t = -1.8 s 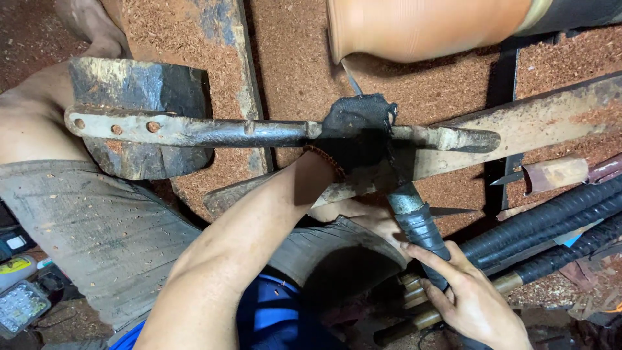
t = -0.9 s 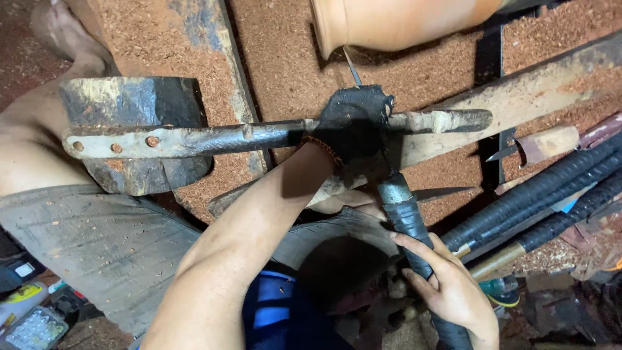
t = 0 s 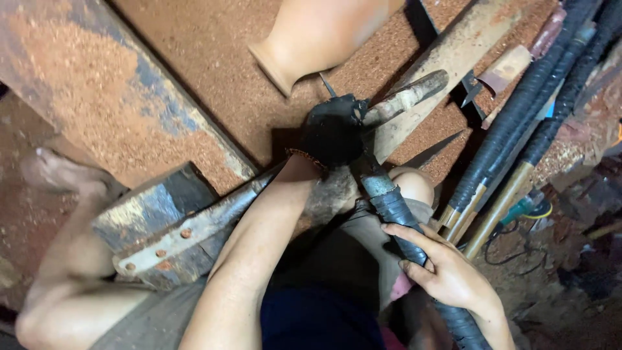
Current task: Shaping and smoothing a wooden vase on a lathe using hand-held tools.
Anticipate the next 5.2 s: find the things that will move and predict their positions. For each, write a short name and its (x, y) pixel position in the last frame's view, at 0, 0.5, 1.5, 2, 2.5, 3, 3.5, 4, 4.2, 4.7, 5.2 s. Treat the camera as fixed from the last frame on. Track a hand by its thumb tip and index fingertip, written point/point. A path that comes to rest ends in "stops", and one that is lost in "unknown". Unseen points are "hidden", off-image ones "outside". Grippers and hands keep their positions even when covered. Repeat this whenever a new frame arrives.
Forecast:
turning chisel with black-wrapped handle: (383, 196) (385, 209) (394, 207) (379, 205) (396, 193) (399, 183) (371, 173) (375, 163) (380, 160) (386, 156) (390, 153)
metal tool rest bar with holes: (280, 173) (280, 173) (280, 173) (280, 173) (280, 173) (287, 129) (308, 121) (292, 138) stops
left hand: (362, 138)/(371, 113) (353, 139)/(358, 90) (303, 74)/(303, 53) (329, 107)/(331, 76) (324, 148)/(300, 95) (329, 130)/(331, 82) (357, 121)/(372, 97) (340, 125)/(361, 82) (340, 120)/(360, 84) (343, 123)/(356, 93) (337, 125)/(344, 104)
right hand: (408, 266)/(387, 226) (399, 280)/(388, 233) (418, 270)/(415, 219) (401, 270)/(395, 224) (432, 269)/(428, 218) (443, 252)/(437, 211) (392, 270)/(392, 206) (393, 259)/(396, 188) (405, 256)/(401, 186) (423, 251)/(410, 186) (437, 242)/(414, 175)

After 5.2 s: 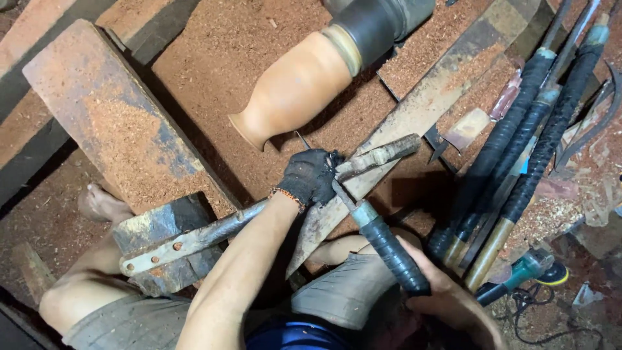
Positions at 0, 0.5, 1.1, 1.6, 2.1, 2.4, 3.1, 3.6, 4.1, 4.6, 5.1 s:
turning chisel with black-wrapped handle: (367, 219) (357, 226) (354, 226) (368, 222) (382, 213) (376, 214) (355, 225) (362, 221) (370, 208) (365, 218) (335, 239)
left hand: (321, 191)/(329, 172) (320, 194)/(333, 168) (318, 195)/(331, 170) (320, 197)/(330, 176) (327, 192)/(331, 177) (326, 186)/(330, 173) (320, 193)/(332, 172) (320, 194)/(331, 173) (327, 177)/(329, 166) (327, 177)/(339, 147) (324, 193)/(332, 164)
right hand: (407, 309)/(392, 240) (372, 320)/(379, 251) (368, 322)/(375, 251) (400, 317)/(394, 248) (431, 295)/(411, 242) (424, 296)/(407, 260) (366, 317)/(377, 252) (385, 316)/(387, 248) (417, 293)/(404, 247) (395, 303)/(397, 244) (340, 331)/(356, 275)

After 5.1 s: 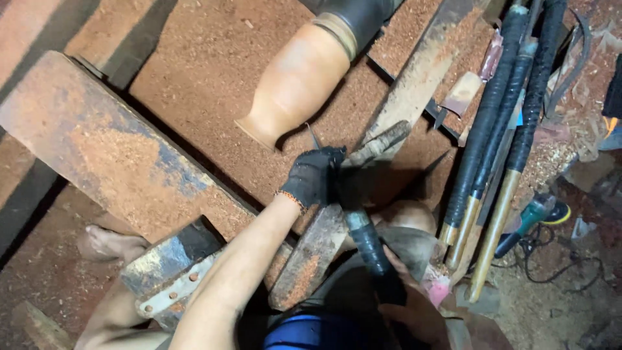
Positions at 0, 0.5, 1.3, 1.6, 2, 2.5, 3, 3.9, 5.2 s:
turning chisel with black-wrapped handle: (360, 227) (365, 223) (383, 208) (377, 210) (370, 218) (380, 218) (390, 209) (371, 220) (392, 203)
left hand: (341, 183)/(344, 154) (331, 187)/(339, 160) (338, 178)/(340, 158) (348, 158)/(344, 151) (350, 171)/(347, 155) (349, 159)/(345, 159) (345, 171)/(340, 165) (344, 191)/(340, 174) (341, 191)/(338, 179)
right hand: (381, 314)/(385, 259) (395, 309)/(392, 244) (428, 287)/(412, 225) (410, 296)/(404, 232) (391, 305)/(395, 244) (424, 304)/(413, 250) (447, 282)/(425, 226) (404, 310)/(403, 252) (451, 272)/(426, 215)

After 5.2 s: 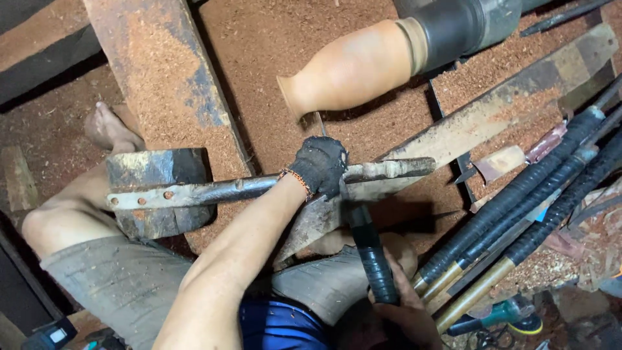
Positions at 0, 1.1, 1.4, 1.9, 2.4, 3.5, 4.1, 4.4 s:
turning chisel with black-wrapped handle: (361, 223) (348, 230) (336, 227) (336, 231) (350, 227) (359, 225) (361, 221) (364, 221)
left hand: (322, 185)/(327, 173) (336, 175)/(331, 169) (339, 181)/(336, 172) (337, 181)/(335, 170) (333, 185)/(326, 172) (331, 164)/(327, 164) (329, 168)/(324, 167) (326, 173)/(323, 169)
right hand: (374, 312)/(384, 252) (347, 321)/(364, 272) (321, 321)/(349, 269) (320, 328)/(348, 270) (358, 319)/(371, 263) (381, 315)/(384, 281) (386, 314)/(385, 248) (391, 312)/(388, 242)

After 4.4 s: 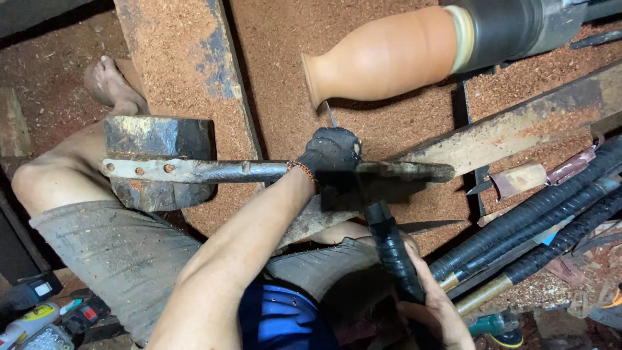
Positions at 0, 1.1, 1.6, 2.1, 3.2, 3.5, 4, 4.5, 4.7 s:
turning chisel with black-wrapped handle: (380, 219) (365, 251) (366, 259) (368, 268) (371, 224) (370, 219) (357, 218) (348, 217) (354, 215)
metal tool rest bar with holes: (277, 171) (277, 171) (277, 171) (277, 171) (288, 151) (280, 152) stops
left hand: (346, 164)/(343, 160) (342, 74)/(345, 30) (377, 75)/(379, 6) (393, 62)/outside (377, 159)/(401, 139) (369, 154)/(380, 142) (364, 157)/(380, 146) (362, 165)/(384, 148) (362, 158)/(383, 139)
right hand: (397, 313)/(402, 243) (364, 338)/(381, 299) unknown

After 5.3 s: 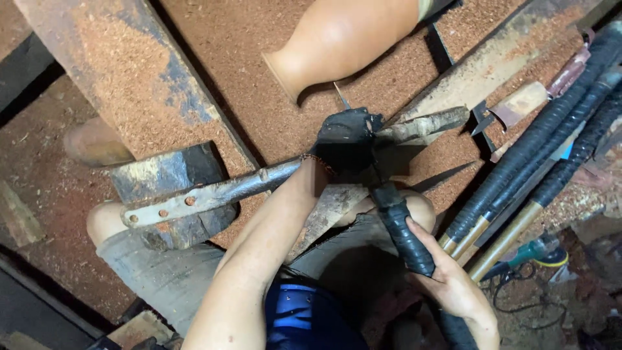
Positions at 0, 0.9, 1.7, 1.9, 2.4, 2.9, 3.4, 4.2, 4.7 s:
turning chisel with black-wrapped handle: (389, 201) (384, 218) (445, 197) (448, 197) (419, 199) (413, 196) (432, 184) (420, 182) (414, 180)
left hand: (380, 146)/(384, 131) (389, 152)/(405, 130) (406, 141)/(419, 115) (410, 138)/(421, 115) (411, 129)/(417, 119) (417, 125)/(421, 116) (405, 125)/(413, 108) (406, 127)/(424, 103) (402, 127)/(425, 101)
right hand: (409, 277)/(407, 224) (379, 292)/(398, 240) (479, 270)/(467, 211) (477, 272)/(467, 216) (437, 268)/(436, 220) (417, 268)/(425, 225) (459, 256)/(457, 213) (426, 253)/(440, 204) (417, 247)/(435, 205)

